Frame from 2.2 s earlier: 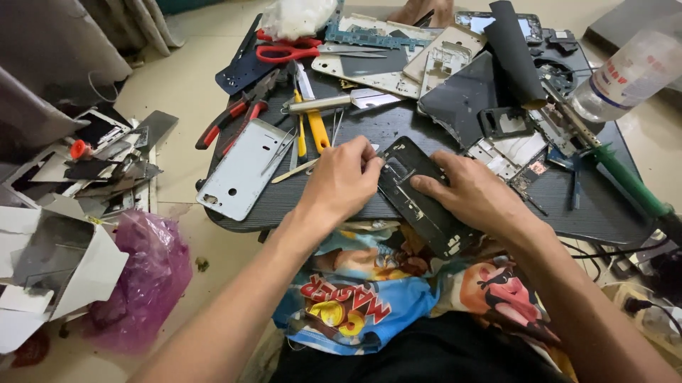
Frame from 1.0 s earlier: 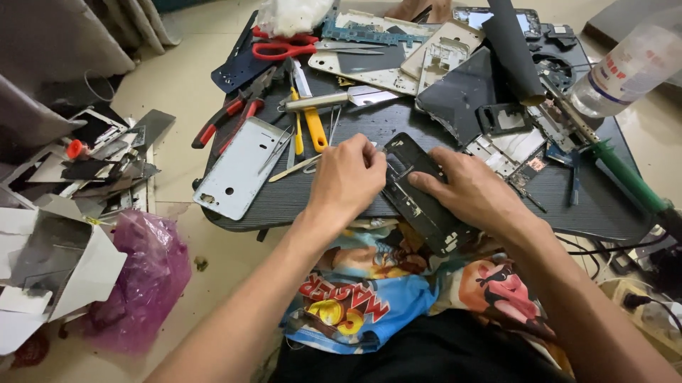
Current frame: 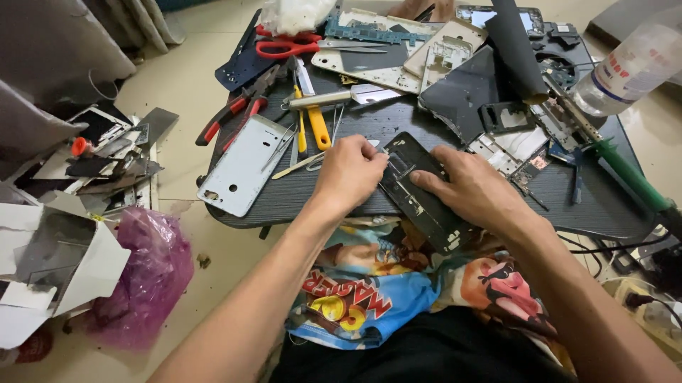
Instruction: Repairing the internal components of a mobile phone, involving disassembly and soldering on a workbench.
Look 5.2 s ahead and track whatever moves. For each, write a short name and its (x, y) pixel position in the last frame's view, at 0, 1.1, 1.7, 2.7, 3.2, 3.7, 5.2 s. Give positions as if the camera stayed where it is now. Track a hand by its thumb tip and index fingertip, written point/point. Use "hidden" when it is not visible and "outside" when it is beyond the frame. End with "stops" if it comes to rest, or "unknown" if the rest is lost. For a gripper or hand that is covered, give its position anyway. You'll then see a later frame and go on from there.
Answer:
black phone frame: (425, 193) (420, 191) (420, 192) (419, 191) (419, 192) (419, 192) (430, 127)
left hand: (380, 160)/(376, 168) (376, 161)/(372, 171) (375, 161)/(373, 173) (386, 168)/(383, 181) (377, 164)/(376, 178) (376, 160)/(374, 172) (384, 144)/(386, 155)
right hand: (418, 173)/(431, 174) (418, 173)/(432, 160) (413, 176)/(433, 163) (414, 172)/(433, 162) (412, 174)/(433, 164) (414, 174)/(432, 164) (450, 128)/(445, 140)

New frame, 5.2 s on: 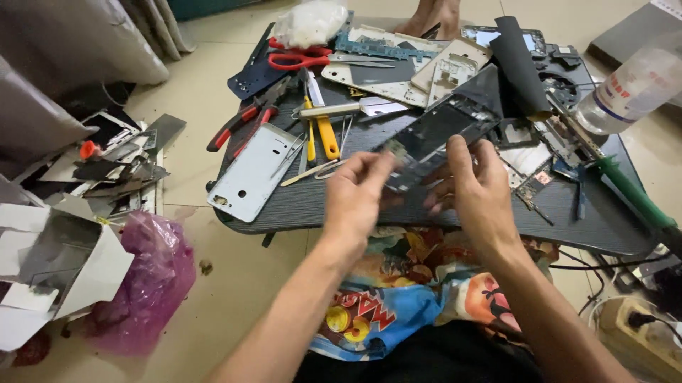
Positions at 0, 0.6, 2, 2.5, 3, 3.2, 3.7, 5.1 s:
black phone frame: (437, 136) (415, 155) (420, 149) (421, 149) (425, 147) stops
left hand: (393, 152)/(394, 162) (394, 185)/(394, 191) (402, 177)/(396, 187) (403, 184)/(400, 201) (405, 180)/(400, 188) stops
right hand: (457, 138)/(451, 150) (432, 150)/(433, 143) (432, 146)/(436, 136) (431, 146)/(438, 135) (434, 144)/(441, 134) stops

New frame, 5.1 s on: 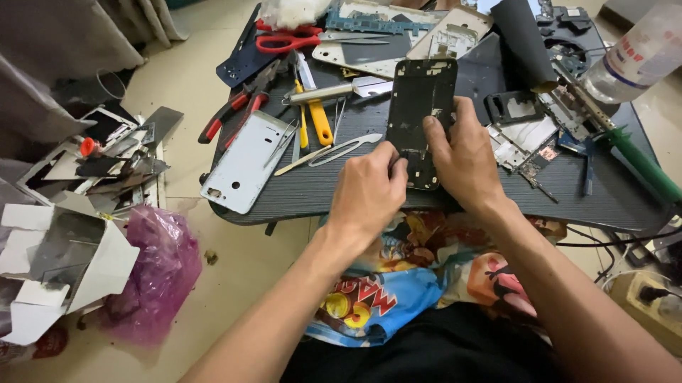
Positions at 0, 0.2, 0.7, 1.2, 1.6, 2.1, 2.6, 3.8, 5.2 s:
black phone frame: (421, 123) (418, 124) (417, 125) (416, 126) (415, 126) (416, 127) (409, 131) (399, 138) (437, 124)
green-handled soldering iron: (622, 144) (622, 144) (622, 144) (622, 144) (622, 144) (622, 144) (622, 144) (459, 136) (340, 145)
small silver razor blade: hidden hidden hidden hidden hidden hidden (368, 140) (329, 159) (329, 159)
left hand: (401, 161)/(397, 171) (400, 158)/(400, 164) (398, 162)/(397, 168) (397, 158)/(394, 167) (397, 158)/(393, 173) (396, 161)/(393, 175) (371, 147)/(375, 161) (416, 195)/(426, 165) (363, 175)/(358, 144)
right hand: (431, 121)/(438, 110) (426, 122)/(437, 110) (426, 124)/(437, 111) (424, 124)/(434, 111) (427, 123)/(434, 111) (427, 122)/(435, 112) (420, 125)/(434, 116) (460, 159)/(454, 156) (466, 121)/(470, 110)

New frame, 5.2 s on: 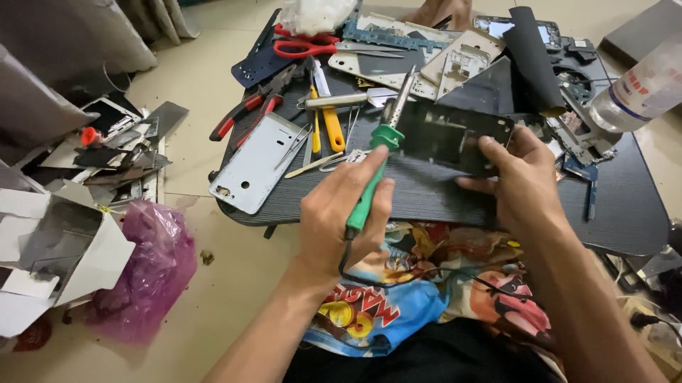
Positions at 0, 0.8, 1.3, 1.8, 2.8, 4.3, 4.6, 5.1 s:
black phone frame: (456, 137) (433, 168) (411, 183) (442, 174) (446, 168) (447, 176) stops
green-handled soldering iron: (383, 147) (401, 169) (392, 161) (395, 180) (423, 192) (417, 204) stops
left hand: (392, 179)/(390, 149) (416, 202)/(406, 172) (403, 193)/(397, 164) (415, 203)/(400, 177) (432, 216)/(431, 186) (421, 230)/(425, 201) stops
right hand: (485, 136)/(489, 126) (423, 187)/(470, 187) (432, 182)/(455, 177) (454, 159)/(457, 160) (464, 145)/(468, 141) (481, 138)/(475, 134) stops

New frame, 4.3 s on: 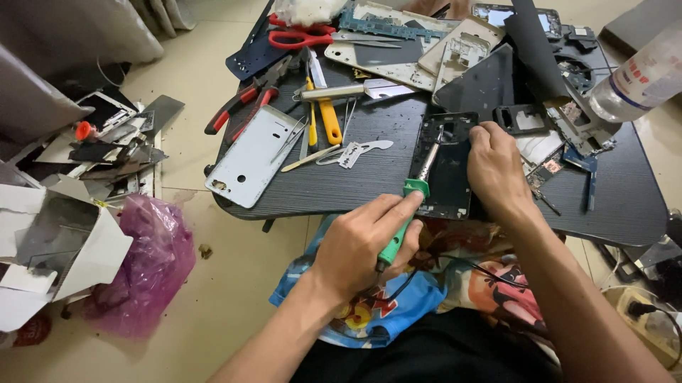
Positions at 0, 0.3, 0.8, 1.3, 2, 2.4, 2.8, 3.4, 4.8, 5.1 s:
green-handled soldering iron: (413, 196) (414, 195) (415, 194) (414, 195) (414, 197) (414, 199) (414, 198) (413, 197) (385, 167) (363, 154)
left hand: (417, 222)/(421, 193) (416, 221)/(421, 193) (419, 221)/(424, 195) (419, 221)/(423, 195) (420, 222)/(424, 198) (418, 225)/(422, 202) (419, 223)/(422, 202) (419, 223)/(422, 202) (375, 168)/(386, 156) (363, 151)/(359, 145)
right hand: (479, 127)/(473, 123) (480, 126)/(476, 121) (481, 126)/(476, 120) (478, 127)/(473, 125) (480, 128)/(477, 122) (479, 127)/(476, 124) (476, 130)/(473, 126) (474, 129)/(473, 124) (471, 129)/(461, 128) (431, 160)/(471, 133)

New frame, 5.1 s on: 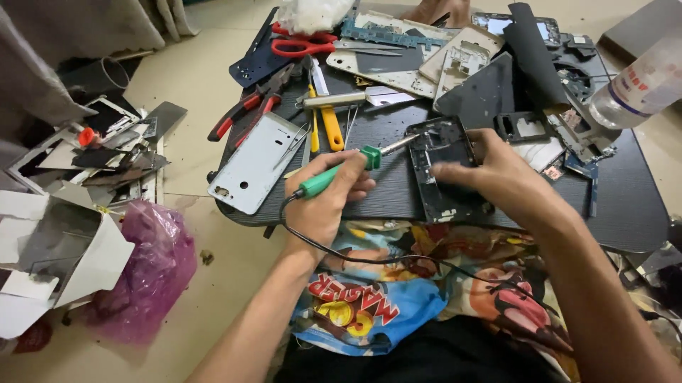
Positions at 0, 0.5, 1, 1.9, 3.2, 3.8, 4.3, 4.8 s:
black phone frame: (448, 170) (437, 160) (431, 165) stops
green-handled soldering iron: (363, 162) (366, 170) (371, 190) (367, 194) (367, 198) (367, 198) (371, 197) (387, 206)
left hand: (364, 158)/(360, 153) (363, 173)/(365, 161) (370, 204)/(373, 191) (371, 208)/(371, 195) (369, 211)/(372, 199) (370, 214)/(373, 201) (379, 215)/(380, 202) (398, 223)/(385, 206)
right hand: (431, 168)/(469, 140) (458, 148)/(453, 128) (454, 151)/(452, 140) (455, 150)/(451, 143) (455, 153)/(451, 146) (454, 152)/(450, 145) (457, 151)/(452, 144) (461, 148)/(458, 146)

